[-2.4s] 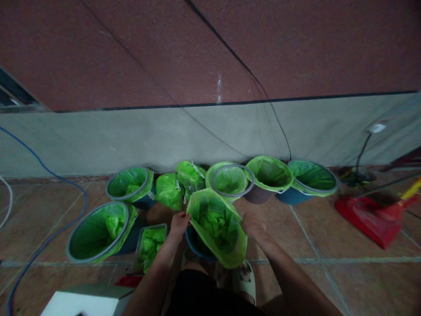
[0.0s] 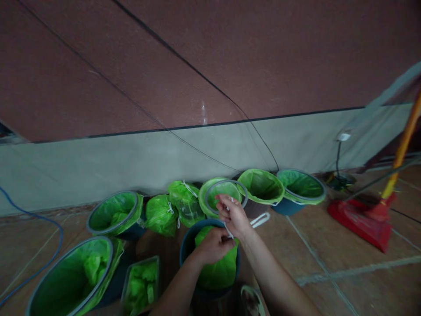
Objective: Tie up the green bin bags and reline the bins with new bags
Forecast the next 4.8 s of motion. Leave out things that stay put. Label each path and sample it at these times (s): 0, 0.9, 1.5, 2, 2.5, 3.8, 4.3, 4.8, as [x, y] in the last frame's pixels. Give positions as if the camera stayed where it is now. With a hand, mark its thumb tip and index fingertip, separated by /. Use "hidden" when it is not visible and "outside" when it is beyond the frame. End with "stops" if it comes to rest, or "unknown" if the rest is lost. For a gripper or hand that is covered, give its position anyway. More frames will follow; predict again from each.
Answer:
filled green drawstring bin bag: [216, 262] [210, 261] [211, 260] [213, 259] [213, 260] [210, 258] [213, 261] [206, 264]
left hand: [234, 244]/[235, 250] [216, 227]/[220, 228] [213, 227]/[221, 224] [213, 223]/[216, 223] [212, 223]/[215, 225] [208, 224]/[210, 226] [210, 228]/[210, 234] [206, 216]/[204, 228]
right hand: [221, 195]/[217, 199] [218, 239]/[221, 241] [213, 220]/[215, 227] [214, 223]/[213, 228] [220, 213]/[219, 219] [225, 210]/[226, 220] [219, 221]/[219, 227] [214, 220]/[212, 223]

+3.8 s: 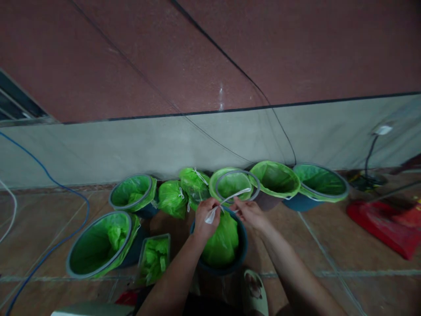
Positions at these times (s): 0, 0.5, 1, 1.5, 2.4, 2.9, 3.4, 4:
left hand: [219, 208]/[221, 210] [221, 212]/[221, 218] [218, 200]/[216, 211] [224, 211]/[226, 210] [225, 214]/[226, 201] [218, 211]/[221, 199] [216, 213]/[220, 201] [221, 217]/[224, 212]
right hand: [237, 196]/[238, 206] [230, 206]/[229, 213] [226, 205]/[223, 208] [229, 207]/[226, 207] [225, 202]/[226, 204] [223, 211]/[215, 209] [224, 212]/[218, 214] [224, 216]/[223, 213]

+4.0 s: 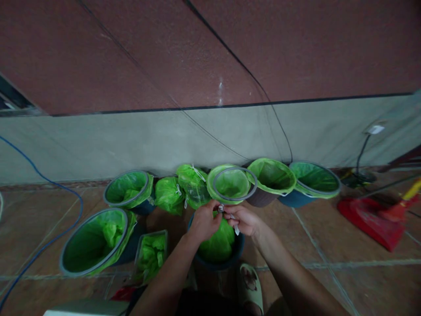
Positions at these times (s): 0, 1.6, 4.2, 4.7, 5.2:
filled green drawstring bin bag: [217, 241] [216, 243] [167, 207] [162, 210] [162, 210]
translucent tied green bin bag: [193, 184] [193, 184] [193, 184] [185, 186] [177, 187]
left hand: [219, 214]/[222, 209] [216, 229]/[215, 229] [159, 214]/[153, 212] [165, 235]/[156, 234] [159, 241]/[153, 237]
right hand: [222, 213]/[221, 209] [228, 235]/[221, 215] [172, 202]/[172, 195] unknown

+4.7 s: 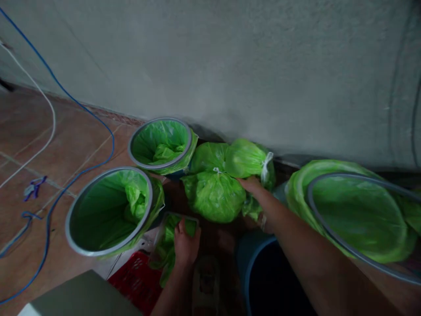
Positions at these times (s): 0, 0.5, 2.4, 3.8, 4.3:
translucent tied green bin bag: [244, 167] [230, 164] [223, 161] stops
left hand: [197, 228]/[184, 217] [187, 232]/[180, 220] unknown

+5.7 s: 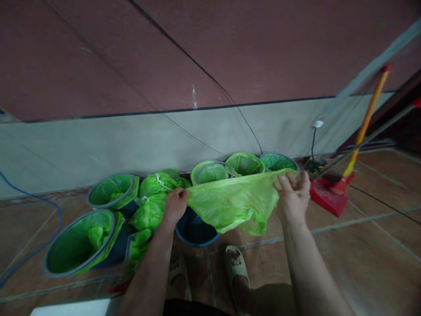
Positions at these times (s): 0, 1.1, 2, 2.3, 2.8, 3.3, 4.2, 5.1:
empty green bin bag: [236, 202] [233, 222] [231, 217] [241, 217] [245, 213] [255, 214] [234, 210] [243, 223]
left hand: [190, 192]/[189, 196] [218, 204]/[218, 205] [226, 211]/[224, 215] [217, 218]/[217, 219] [203, 201]/[203, 203] [221, 206]/[221, 197] [200, 187]/[198, 190] [224, 221]/[225, 226]
right hand: [280, 179]/[295, 172] [230, 198]/[227, 197] [243, 188]/[240, 187] [290, 180]/[286, 178] [317, 192]/[317, 187] [227, 198]/[222, 196] [255, 185]/[256, 183] [283, 181]/[283, 182]

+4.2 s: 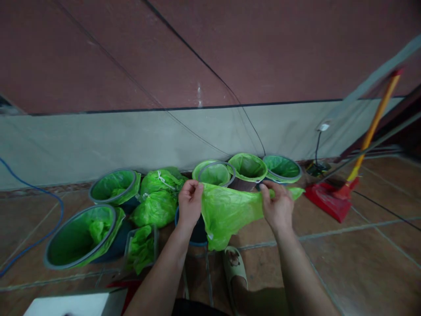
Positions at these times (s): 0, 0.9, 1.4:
empty green bin bag: [237, 210] [245, 224] [254, 217]
left hand: [202, 186]/[201, 188] [225, 221]/[227, 226] [201, 218]/[205, 222]
right hand: [259, 186]/[259, 184] [288, 183]/[288, 184] [324, 195]/[326, 195]

